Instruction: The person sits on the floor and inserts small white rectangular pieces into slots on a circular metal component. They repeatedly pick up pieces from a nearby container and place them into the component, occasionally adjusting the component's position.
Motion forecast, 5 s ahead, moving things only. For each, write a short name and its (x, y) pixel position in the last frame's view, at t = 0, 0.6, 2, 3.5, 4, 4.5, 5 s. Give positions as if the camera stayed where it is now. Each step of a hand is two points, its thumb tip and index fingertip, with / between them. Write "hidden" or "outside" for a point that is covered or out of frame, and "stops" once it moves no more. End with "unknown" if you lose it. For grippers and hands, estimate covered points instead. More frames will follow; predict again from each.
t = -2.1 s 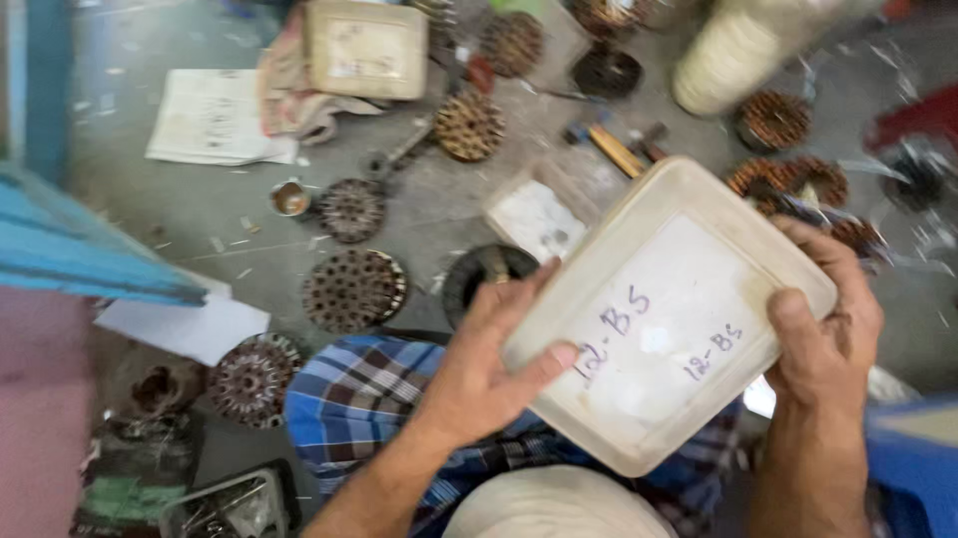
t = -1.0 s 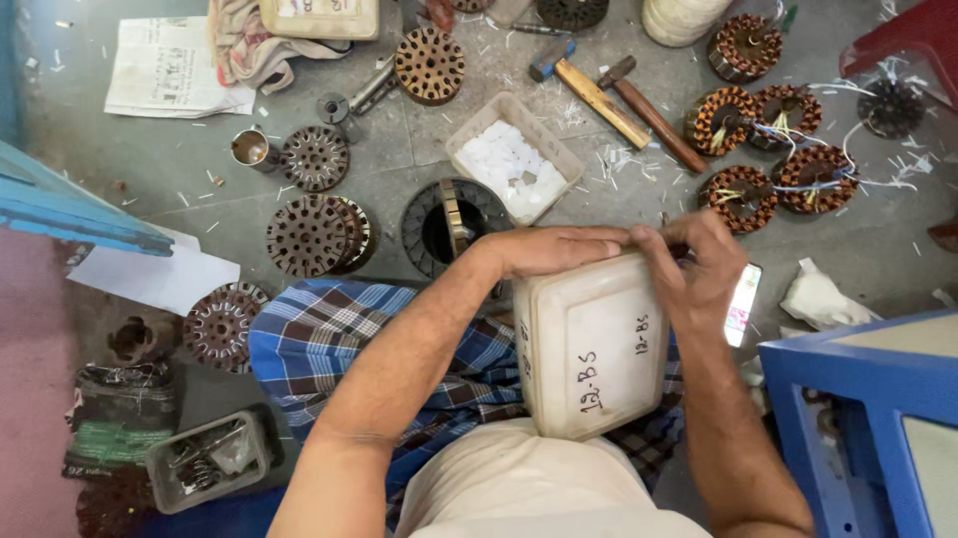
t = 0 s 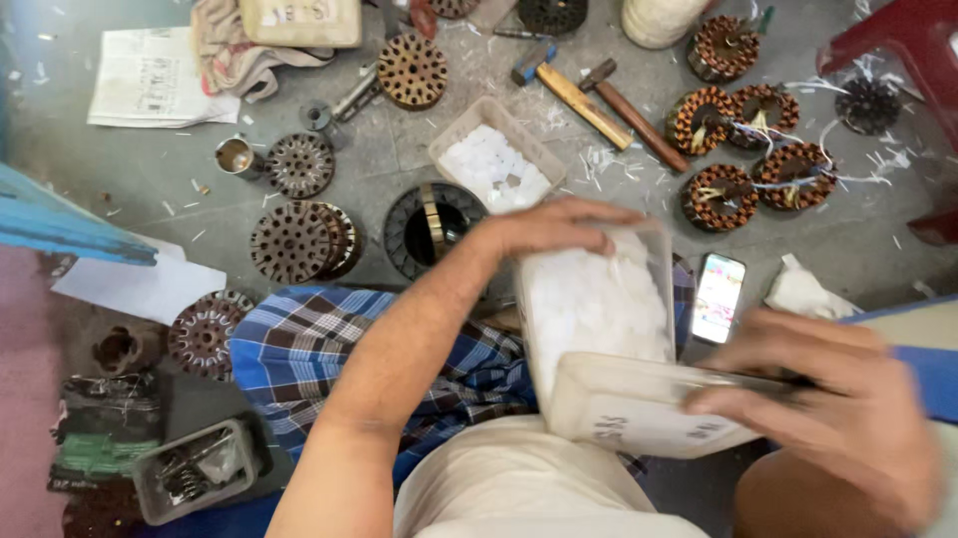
translucent lid marked 12-BS: (659, 407) (735, 4) (569, 67) stops
large plastic tub of white pieces: (596, 311) (619, 122) (615, 173) (582, 168) stops
small white insulation piece: hidden hidden hidden (673, 233) (505, 294) (481, 303) (448, 235)
left hand: (607, 255)/(637, 217) (582, 159)/(520, 118) (563, 241)/(547, 233) (554, 311)/(556, 296) (496, 303)/(496, 292) (475, 298)/(470, 296) (450, 262)/(427, 223)
right hand: (703, 403)/(710, 370) (761, 80)/(779, 72) (647, 124)/(651, 113) (685, 235)/(682, 234) (522, 296)/(519, 283) (494, 319)/(487, 291) (459, 238)/(456, 227)

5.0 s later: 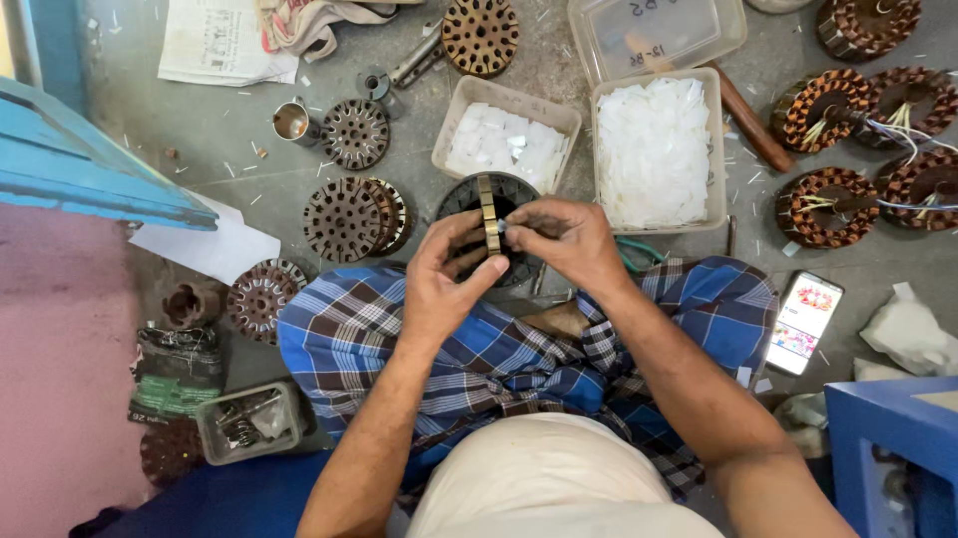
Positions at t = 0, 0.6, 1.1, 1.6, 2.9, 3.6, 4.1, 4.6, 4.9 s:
slotted circular metal stator core: (489, 218) (488, 220) (488, 222) (498, 229) (508, 223) (506, 237) stops
small white insulation piece: hidden hidden hidden hidden hidden (757, 380) (555, 321) (550, 323) (534, 311)
left hand: (501, 259)/(480, 214) (499, 266)/(484, 220) (495, 263)/(485, 223) (488, 237)/(486, 222) (523, 281)/(511, 193) (519, 294)/(490, 182) (549, 328)/(553, 319) (547, 324)/(544, 320) (528, 307)/(525, 303)
right hand: (513, 231)/(511, 217) (509, 229)/(507, 218) (520, 231)/(513, 206) (520, 228)/(521, 216) (599, 304)/(594, 281) (749, 385)/(762, 362) (566, 339)/(570, 332) (554, 319)/(557, 312) (545, 326)/(542, 302)

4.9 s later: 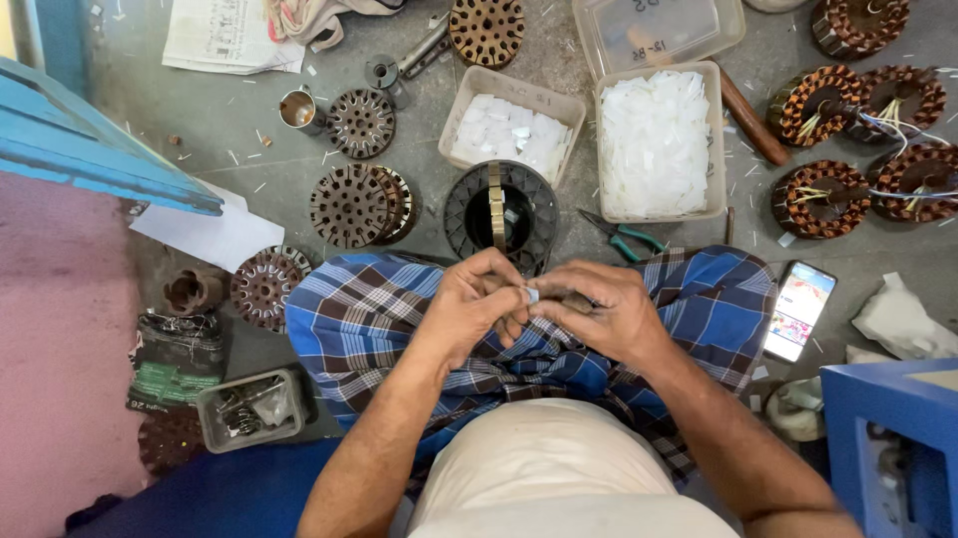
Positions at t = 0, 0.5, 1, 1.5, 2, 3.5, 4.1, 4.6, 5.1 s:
small white insulation piece: (531, 294) (505, 216) (505, 212) hidden hidden hidden hidden hidden hidden
small white insulation piece: hidden hidden hidden hidden hidden hidden (776, 216) (548, 282) (538, 300)
left hand: (526, 290)/(523, 286) (487, 231)/(486, 213) (487, 233)/(486, 213) (488, 225)/(488, 211) (486, 233)/(488, 217) (490, 245)/(456, 177) (502, 260)/(499, 253) (545, 292)/(544, 288) (532, 295)/(525, 292)
right hand: (542, 310)/(540, 286) (513, 224)/(512, 213) (512, 219)/(511, 207) (516, 221)/(514, 214) (518, 230)/(517, 219) (777, 261)/(791, 255) (774, 227)/(788, 221) (562, 303)/(563, 280) (548, 320)/(545, 295)

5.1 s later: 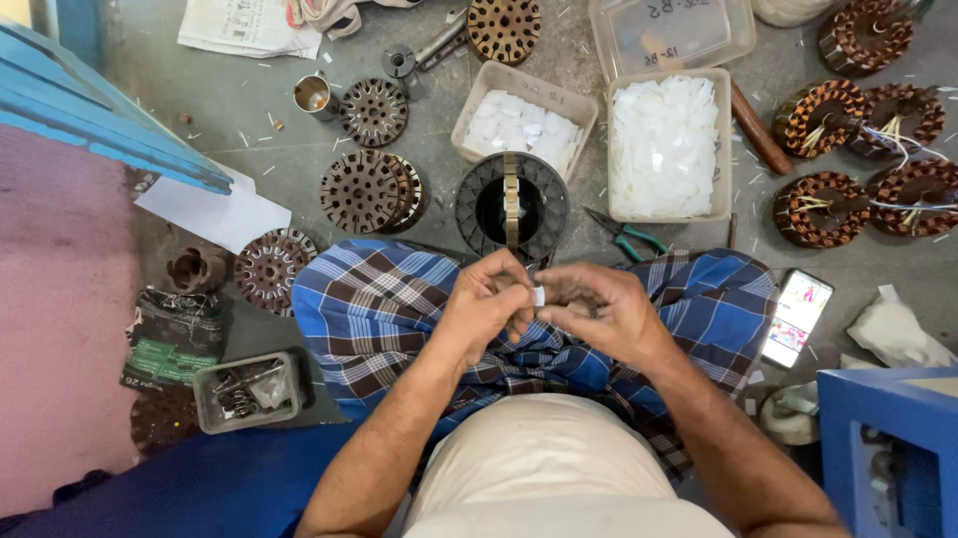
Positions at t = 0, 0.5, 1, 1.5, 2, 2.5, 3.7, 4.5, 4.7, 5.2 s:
small white insulation piece: (539, 296) (524, 219) (516, 210) (518, 206) hidden hidden hidden hidden hidden hidden
small white insulation piece: hidden hidden hidden hidden hidden hidden (676, 173) (548, 275) (541, 288) (524, 211)
left hand: (533, 291)/(527, 287) (521, 244)/(504, 226) (513, 232)/(499, 209) (511, 232)/(501, 209) (504, 219)/(504, 204) (519, 236)/(505, 208) (514, 245)/(494, 215) (539, 281)/(537, 272) (535, 282)/(533, 281) (505, 239)/(494, 207)
right hand: (548, 316)/(547, 291) (533, 226)/(535, 211) (525, 216)/(525, 202) (525, 218)/(525, 197) (531, 216)/(529, 208) (529, 223)/(530, 207) (651, 176)/(664, 170) (558, 278)/(560, 266) (547, 287)/(551, 277) (532, 222)/(534, 206)

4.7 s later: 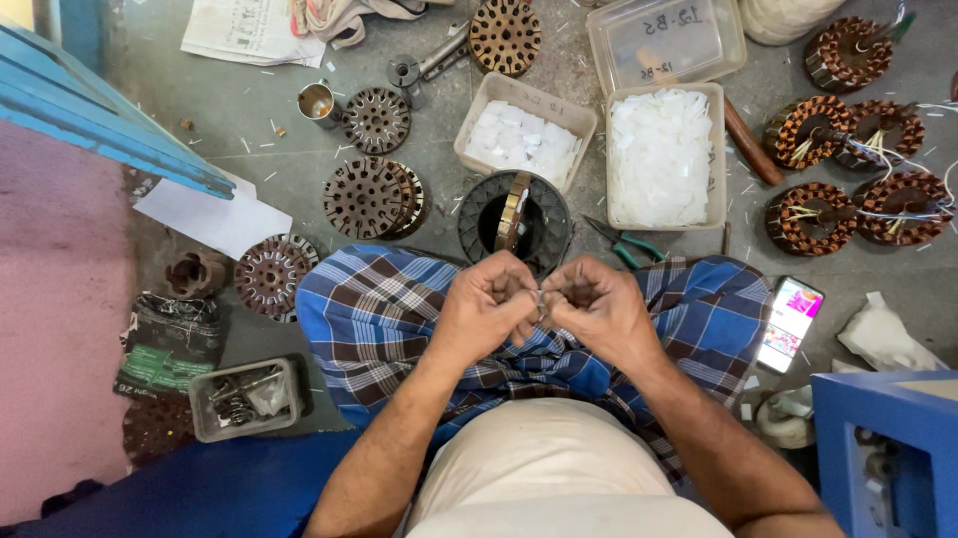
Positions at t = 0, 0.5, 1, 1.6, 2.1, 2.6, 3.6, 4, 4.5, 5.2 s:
small white insulation piece: (540, 299) (523, 223) (524, 221) hidden hidden hidden hidden hidden hidden hidden
small white insulation piece: hidden hidden hidden hidden hidden hidden hidden hidden (661, 189) (544, 303)
left hand: (535, 293)/(533, 292) (506, 251)/(495, 219) (511, 255)/(507, 222) (512, 257)/(507, 226) (513, 259)/(508, 222) (513, 264)/(506, 226) (513, 252)/(502, 229) (511, 255)/(499, 229) (511, 261)/(486, 227) (542, 302)/(535, 303)
right hand: (546, 298)/(549, 289) (531, 234)/(533, 219) (528, 227)/(527, 221) (529, 230)/(530, 217) (533, 232)/(531, 221) (530, 243)/(530, 231) (634, 200)/(639, 187) (646, 190)/(659, 185) (657, 192)/(665, 180) (555, 316)/(552, 298)

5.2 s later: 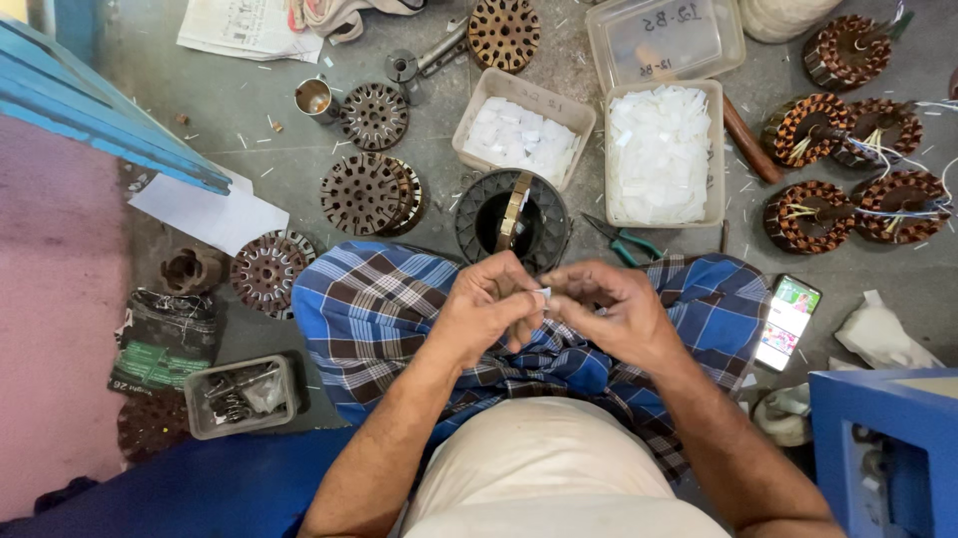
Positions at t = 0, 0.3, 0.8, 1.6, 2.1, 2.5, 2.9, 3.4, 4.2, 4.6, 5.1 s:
small white insulation piece: (543, 296) (537, 269) (519, 220) (522, 213) (520, 220) hidden hidden hidden hidden hidden hidden
small white insulation piece: hidden hidden hidden hidden hidden hidden hidden hidden hidden (667, 180) (564, 263)
left hand: (542, 295)/(534, 296) (520, 272)/(517, 269) (503, 247)/(502, 223) (504, 243)/(503, 220) (501, 246)/(503, 219) (504, 249)/(503, 216) (505, 252)/(500, 218) (504, 251)/(497, 219) (515, 254)/(497, 224) (499, 241)/(484, 215) (543, 278)/(541, 260)
right hand: (554, 309)/(551, 291) (541, 284)/(544, 265) (531, 229)/(529, 214) (524, 218)/(529, 210) (529, 225)/(529, 214) (528, 225)/(527, 217) (527, 234)/(526, 224) (530, 245)/(528, 225) (638, 183)/(650, 173) (662, 189)/(667, 167) (579, 269)/(579, 258)

